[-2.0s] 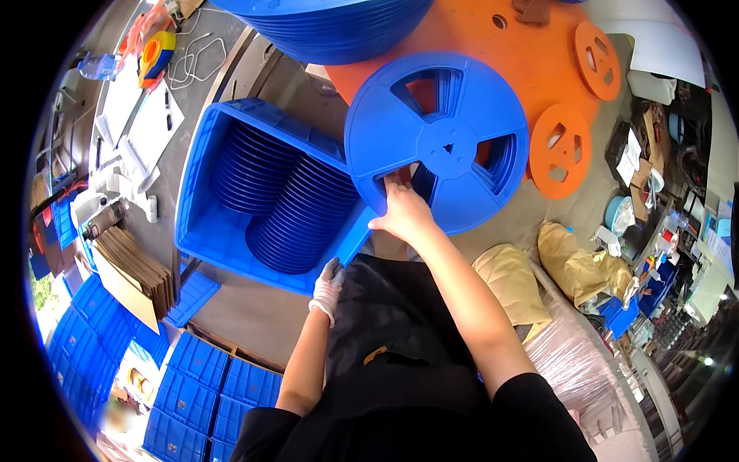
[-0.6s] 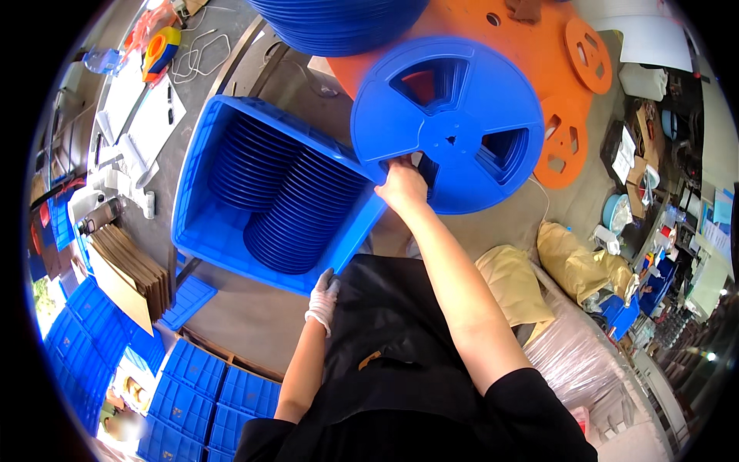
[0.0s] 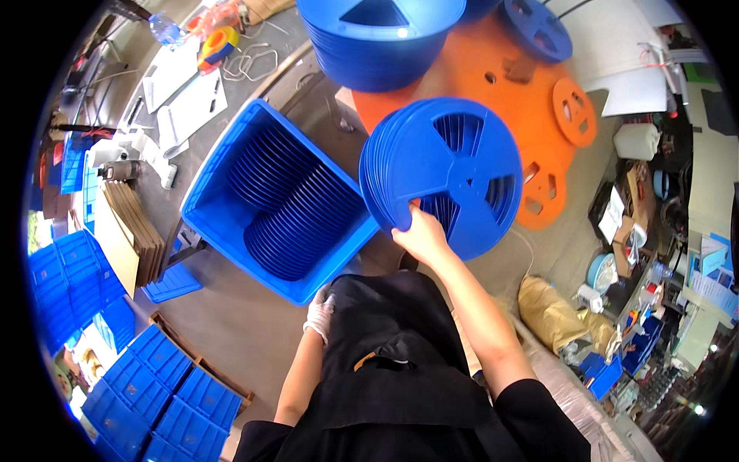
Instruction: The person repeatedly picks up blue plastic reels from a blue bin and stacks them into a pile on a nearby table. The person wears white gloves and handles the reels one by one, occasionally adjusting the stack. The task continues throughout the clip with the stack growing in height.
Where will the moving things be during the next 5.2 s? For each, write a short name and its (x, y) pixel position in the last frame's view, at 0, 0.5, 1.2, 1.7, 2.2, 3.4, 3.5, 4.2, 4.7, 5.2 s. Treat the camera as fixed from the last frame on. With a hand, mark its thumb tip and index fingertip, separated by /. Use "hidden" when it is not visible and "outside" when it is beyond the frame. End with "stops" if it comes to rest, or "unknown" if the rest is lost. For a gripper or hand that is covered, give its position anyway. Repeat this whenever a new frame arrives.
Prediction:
stack of blue plastic reels: (448, 179) (410, 297) (456, 233) (415, 248) (430, 258) (462, 274) (463, 311) (461, 263) (450, 245) (419, 243)
small bunch of blue plastic reels: hidden hidden hidden hidden (190, 286) (255, 277) (305, 304) (202, 260) (180, 296) (199, 280)
left hand: (333, 295)/(328, 284) (306, 281)/(281, 259) (288, 283)/(260, 261) (311, 346)/(315, 336) (203, 369)/(200, 333) (292, 361)/(278, 360) (307, 367)/(300, 364) (188, 324)/(193, 314) (167, 338)/(176, 310) (274, 336)/(258, 315)
right hand: (395, 228)/(402, 206) (535, 307)/(497, 321) (613, 320)/(573, 332) (570, 300)/(496, 308) (547, 327)/(506, 323) (562, 350)/(516, 350) (556, 328)/(497, 341) (544, 287)/(509, 287) (573, 369)/(550, 356) (589, 425)/(553, 414)

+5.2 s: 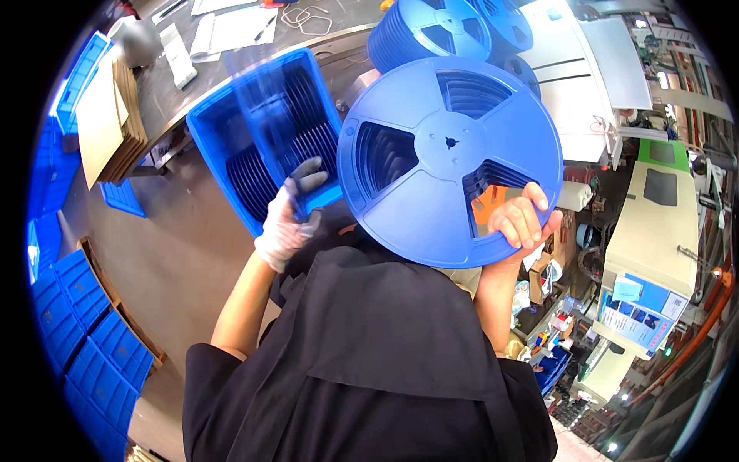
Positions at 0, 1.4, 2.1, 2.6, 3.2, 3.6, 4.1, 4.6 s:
stack of blue plastic reels: (450, 159) (438, 194) (433, 207) (432, 203) (430, 198) (429, 199) (429, 196) (443, 165)
small bunch of blue plastic reels: (273, 133) (263, 129) (242, 141) (245, 128) (246, 141) (247, 149) (245, 159) hidden
left hand: (315, 207)/(321, 177) (196, 190)/(207, 171) (236, 141)/(238, 136) (240, 129)/(243, 123) (242, 144)/(243, 135) (246, 149)/(245, 145) (239, 162)/(237, 156) (296, 138)/(293, 124)
right hand: (562, 213)/(545, 206) (495, 178)/(474, 170) (486, 200)/(468, 194) (483, 203)/(465, 197) (481, 201)/(462, 195) (478, 201)/(460, 195) (476, 200)/(460, 195) (531, 222)/(505, 217)

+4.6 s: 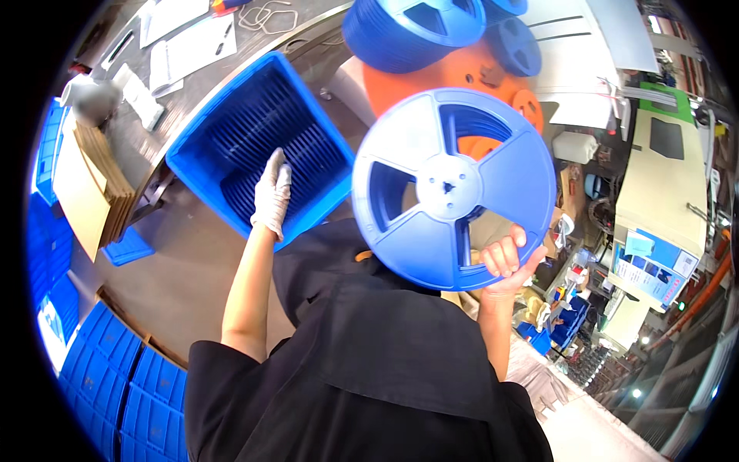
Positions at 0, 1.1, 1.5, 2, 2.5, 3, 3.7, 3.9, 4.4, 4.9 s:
stack of blue plastic reels: (453, 188) (466, 204) (475, 203) (506, 207) (496, 208) (479, 209) (468, 225) (476, 209) (479, 205) (499, 178)
bunch of blue plastic reels: hidden hidden hidden (369, 170) (342, 166) (293, 143) (398, 204) (379, 211) (307, 170) (271, 227)
left hand: (288, 169)/(281, 151) (364, 247)/(389, 231) (387, 262)/(406, 241) (309, 225)/(313, 215) (275, 234)/(276, 217) (343, 245)/(349, 220) (362, 267)/(379, 238) (338, 243)/(343, 221) (231, 227)/(241, 217) (245, 187)/(253, 186)
right hand: (546, 247)/(520, 243) (576, 210)/(541, 199) (578, 189)/(545, 172) (563, 193)/(539, 181) (577, 246)/(556, 239) (579, 257)/(562, 251) (552, 175)/(504, 166) (521, 176)/(492, 175) (545, 209)/(518, 199) (574, 247)/(557, 225)

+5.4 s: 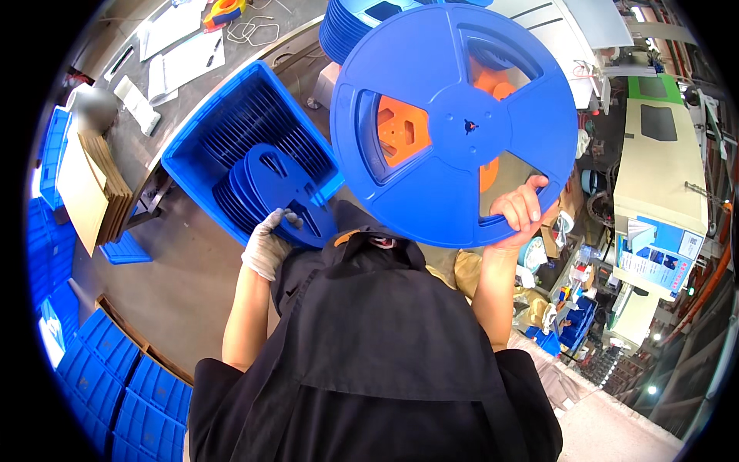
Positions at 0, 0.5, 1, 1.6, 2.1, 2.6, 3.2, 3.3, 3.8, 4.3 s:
stack of blue plastic reels: (460, 127) (424, 136) (404, 148) (485, 156) (469, 142) (453, 135) (470, 160) (466, 162) (464, 136) (364, 154)
bunch of blue plastic reels: (283, 196) (298, 152) (309, 156) (265, 135) (259, 148) (259, 152) (294, 149) (305, 150) (234, 153) (246, 161)
left hand: (279, 210)/(285, 208) (350, 198)/(343, 156) (305, 166)/(311, 150) (179, 204)/(189, 190) (214, 189)/(230, 174) (191, 209)/(198, 199) (187, 243)/(196, 236) (195, 240)/(204, 235) (269, 165)/(266, 156) (282, 209)/(285, 186)
right hand: (559, 200)/(544, 177) (484, 161)/(437, 138) (441, 154)/(424, 152) (539, 198)/(521, 183) (544, 212)/(528, 201) (541, 199)/(522, 186) (509, 169)/(496, 163) (506, 170)/(491, 165) (540, 205)/(526, 200) (461, 177)/(454, 168)

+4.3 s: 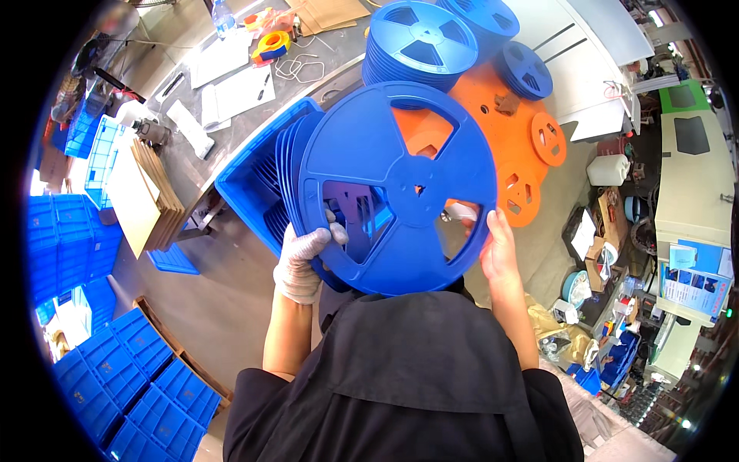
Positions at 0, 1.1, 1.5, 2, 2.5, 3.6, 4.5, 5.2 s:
stack of blue plastic reels: (402, 188) (390, 201) (389, 200) (393, 204) (374, 192) (366, 192) (405, 127) (294, 222)
bunch of blue plastic reels: (296, 191) (303, 188) (303, 188) (303, 191) (301, 199) (290, 198) (283, 230) (288, 231)
left hand: (326, 234)/(330, 215) (322, 240)/(327, 219) (323, 241)/(329, 222) (325, 233)/(328, 217) (290, 220)/(305, 204) (302, 243)/(307, 219) (313, 220)/(311, 207) (254, 258)/(259, 229)
right hand: (495, 209)/(489, 200) (375, 196)/(406, 174) (385, 176)/(405, 179) (394, 191)/(406, 180) (474, 188)/(494, 171) (418, 220)/(433, 188) (499, 190)/(464, 171) (404, 203)/(406, 179)

